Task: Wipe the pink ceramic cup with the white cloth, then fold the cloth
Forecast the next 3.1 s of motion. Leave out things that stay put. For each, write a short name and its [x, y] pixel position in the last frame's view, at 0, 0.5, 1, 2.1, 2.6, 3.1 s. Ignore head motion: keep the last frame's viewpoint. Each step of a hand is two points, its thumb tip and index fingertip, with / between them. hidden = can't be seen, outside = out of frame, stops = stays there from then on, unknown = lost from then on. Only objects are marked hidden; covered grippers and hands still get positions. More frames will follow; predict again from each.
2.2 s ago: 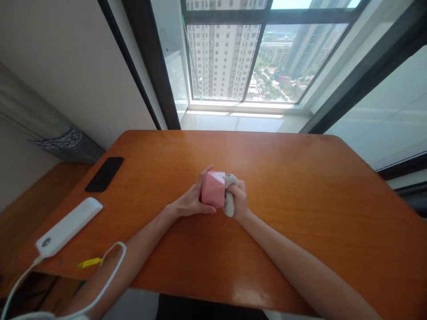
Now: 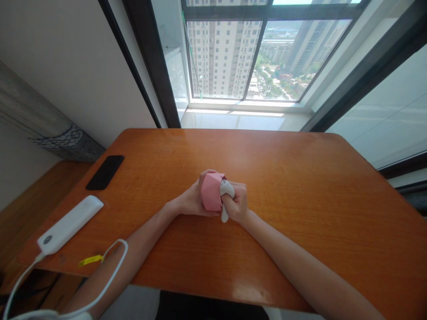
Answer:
pink faceted ceramic cup: [212, 192] [211, 190] [210, 193] [212, 190] [215, 190] [223, 187]
white cloth: [227, 193] [227, 196] [221, 204] [225, 194] [230, 189] hidden
left hand: [220, 219]/[218, 174] [214, 217]/[220, 172] [208, 199]/[221, 185] [126, 163]/[102, 169] [191, 197]/[186, 168] [229, 207]/[224, 172]
right hand: [222, 195]/[228, 206] [220, 196]/[226, 208] [211, 206]/[220, 216] [220, 190]/[227, 206] [223, 185]/[228, 197] unknown

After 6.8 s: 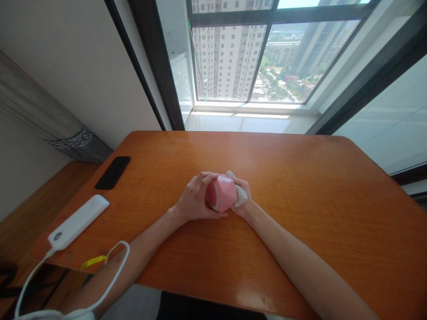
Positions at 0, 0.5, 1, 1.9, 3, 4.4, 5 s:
left hand: [226, 215]/[218, 176] [227, 212]/[213, 174] [228, 205]/[211, 175] [216, 207]/[222, 183] [223, 202]/[214, 174] [222, 210]/[215, 172] [222, 211]/[221, 179]

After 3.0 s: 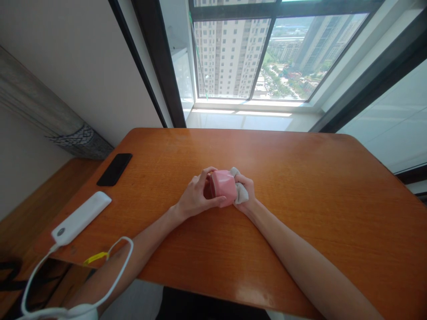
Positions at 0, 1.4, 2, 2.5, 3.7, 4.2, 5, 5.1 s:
left hand: [226, 200]/[217, 171] [225, 208]/[218, 169] [224, 208]/[224, 177] [223, 210]/[217, 168] [223, 212]/[217, 168] [223, 214]/[226, 182] [221, 218]/[225, 183] [222, 215]/[227, 184]

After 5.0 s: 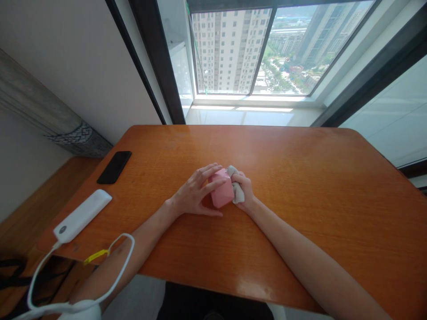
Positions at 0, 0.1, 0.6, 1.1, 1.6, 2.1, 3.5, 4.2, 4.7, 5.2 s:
left hand: [222, 215]/[225, 179] [222, 211]/[227, 180] [226, 207]/[223, 171] [222, 217]/[221, 172] [225, 209]/[225, 175] [224, 207]/[217, 165] [225, 207]/[228, 178] [223, 217]/[226, 178] [226, 203]/[221, 169] [222, 217]/[225, 179]

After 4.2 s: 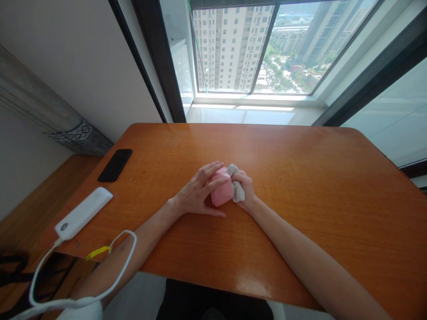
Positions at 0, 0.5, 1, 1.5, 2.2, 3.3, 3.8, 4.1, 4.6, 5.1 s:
left hand: [224, 216]/[227, 177] [227, 201]/[222, 168] [223, 215]/[227, 177] [227, 202]/[223, 168] [224, 207]/[230, 183] [226, 206]/[225, 174] [224, 214]/[226, 176] [226, 208]/[228, 176] [220, 205]/[217, 164] [225, 206]/[226, 174]

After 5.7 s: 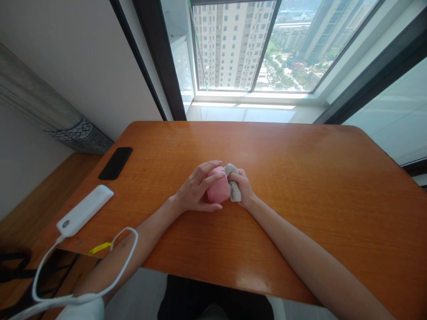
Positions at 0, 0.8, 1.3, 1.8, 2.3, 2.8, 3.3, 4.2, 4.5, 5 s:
left hand: [223, 211]/[225, 174] [218, 177]/[219, 167] [212, 193]/[216, 164] [220, 214]/[227, 185] [224, 206]/[228, 178] [221, 200]/[217, 163] [225, 204]/[225, 170] [223, 209]/[223, 166] [225, 203]/[223, 167] [220, 202]/[216, 159]
right hand: [226, 177]/[231, 182] [225, 177]/[228, 182] [224, 180]/[226, 183] [224, 178]/[227, 182] [224, 181]/[229, 188] [225, 182]/[228, 190] [228, 174]/[235, 181] [228, 176]/[235, 181] [228, 176]/[235, 182] [227, 177]/[231, 182]

